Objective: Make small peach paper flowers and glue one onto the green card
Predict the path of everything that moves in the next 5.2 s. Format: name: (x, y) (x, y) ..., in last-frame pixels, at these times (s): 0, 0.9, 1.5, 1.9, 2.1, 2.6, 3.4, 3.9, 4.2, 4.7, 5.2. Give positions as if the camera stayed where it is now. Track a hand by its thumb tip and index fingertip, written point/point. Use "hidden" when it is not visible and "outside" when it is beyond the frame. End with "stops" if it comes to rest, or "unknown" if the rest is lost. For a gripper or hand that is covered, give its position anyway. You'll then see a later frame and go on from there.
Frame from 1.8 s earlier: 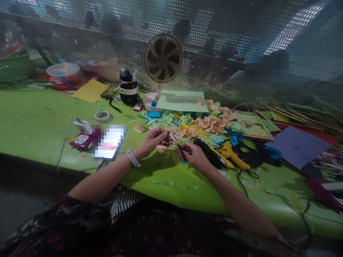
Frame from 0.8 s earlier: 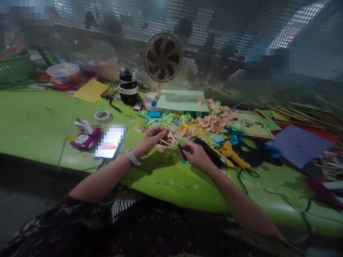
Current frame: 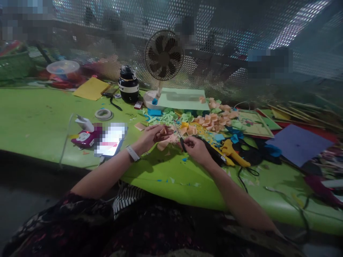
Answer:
black-handled scissors: (181, 140) (170, 127) (169, 128) (172, 127) stops
peach paper flower: (165, 132) (163, 146) (163, 146) (166, 132) (168, 128) (159, 116) (172, 132) (171, 139) (174, 135) (173, 129) (169, 135)
small peach paper petal piece: hidden (152, 150) (152, 150) (152, 150) (152, 150) (153, 148) (174, 135) (173, 140) (175, 137) hidden hidden
left hand: (165, 125)/(167, 127) (153, 117)/(155, 116) (155, 118)/(157, 116) (166, 125)/(165, 124) (170, 130)/(169, 128) (159, 115)/(158, 118) (170, 130)/(169, 131) (174, 144)/(171, 143) (174, 135)/(170, 133) (170, 132)/(172, 130) (171, 137)/(172, 137)
right hand: (177, 143)/(183, 146) (170, 130)/(174, 134) (173, 129)/(174, 133) (169, 130)/(173, 133) (171, 126)/(175, 130) (154, 151)/(157, 151) (174, 136)/(173, 133) (173, 142)/(170, 137) (173, 137)/(176, 132) (178, 130)/(178, 129) (173, 134)/(174, 134)

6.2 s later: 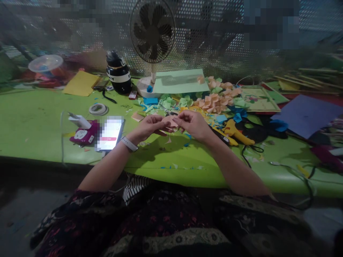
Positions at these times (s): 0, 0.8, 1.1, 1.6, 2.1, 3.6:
black stapler: (219, 136) (219, 136) hidden hidden hidden (187, 134)
peach paper flower: (170, 121) (172, 121) (171, 121) (172, 121) (172, 121) (171, 129)
left hand: (171, 123)/(170, 124) (170, 121)/(168, 122) (169, 122)/(168, 122) (169, 121)/(168, 122) (168, 122)/(166, 122) (171, 133)/(167, 133)
right hand: (171, 119)/(177, 123) (170, 121)/(175, 122) (170, 120)/(174, 122) (169, 121)/(175, 122) (170, 119)/(175, 122) (187, 138)/(184, 132)

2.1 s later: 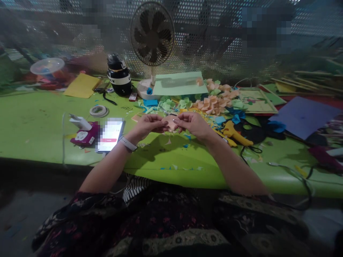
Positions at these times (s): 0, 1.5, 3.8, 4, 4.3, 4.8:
black stapler: hidden (187, 135) hidden (182, 141) stops
peach paper flower: (171, 122) (170, 130) (171, 138) stops
left hand: (168, 123)/(166, 123) (171, 134)/(167, 134) (174, 140)/(171, 138) stops
right hand: (170, 121)/(174, 123) (186, 140)/(184, 134) unknown

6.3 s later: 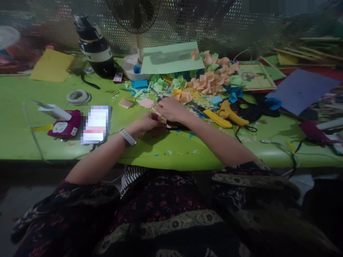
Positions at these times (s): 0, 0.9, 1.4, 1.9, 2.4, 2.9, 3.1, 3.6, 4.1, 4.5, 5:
black stapler: (175, 125) (175, 126) (176, 126) (176, 124) (186, 119) (186, 116) stops
peach paper flower: (162, 121) (162, 124) (162, 124) (162, 124) (165, 121) (165, 105) (166, 102) stops
left hand: (167, 125)/(164, 123) (162, 99)/(158, 101) (186, 107)/(178, 115) (177, 102)/(179, 96) (169, 126)/(168, 122) (158, 102)/(160, 96) (161, 101)/(162, 93) (161, 96)/(161, 99) (162, 99)/(162, 101) stops

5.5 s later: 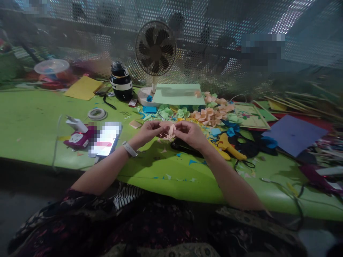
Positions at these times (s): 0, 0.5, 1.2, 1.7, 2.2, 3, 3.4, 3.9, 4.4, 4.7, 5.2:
left hand: (169, 128)/(168, 130) (170, 130)/(169, 134) (172, 141)/(168, 138) (172, 139)/(165, 138) (168, 127)/(168, 123) stops
right hand: (171, 132)/(172, 131) (172, 133)/(170, 129) (172, 136)/(169, 132) (168, 134)/(170, 135) (173, 126)/(174, 129) (173, 128)/(174, 128) (173, 129)/(174, 123) (172, 130)/(173, 122) stops

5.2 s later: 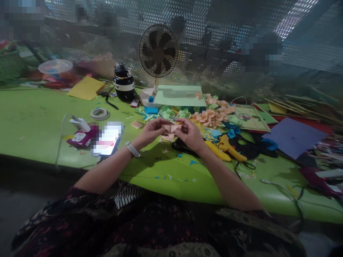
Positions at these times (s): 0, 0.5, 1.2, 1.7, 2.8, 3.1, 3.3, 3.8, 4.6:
right hand: (174, 131)/(173, 122) (176, 128)/(175, 126) (177, 127)/(172, 126) (176, 128)/(171, 127) (168, 134)/(168, 120) (169, 133)/(166, 124) (176, 129)/(171, 119) (179, 123)/(176, 121) (173, 128)/(174, 129)

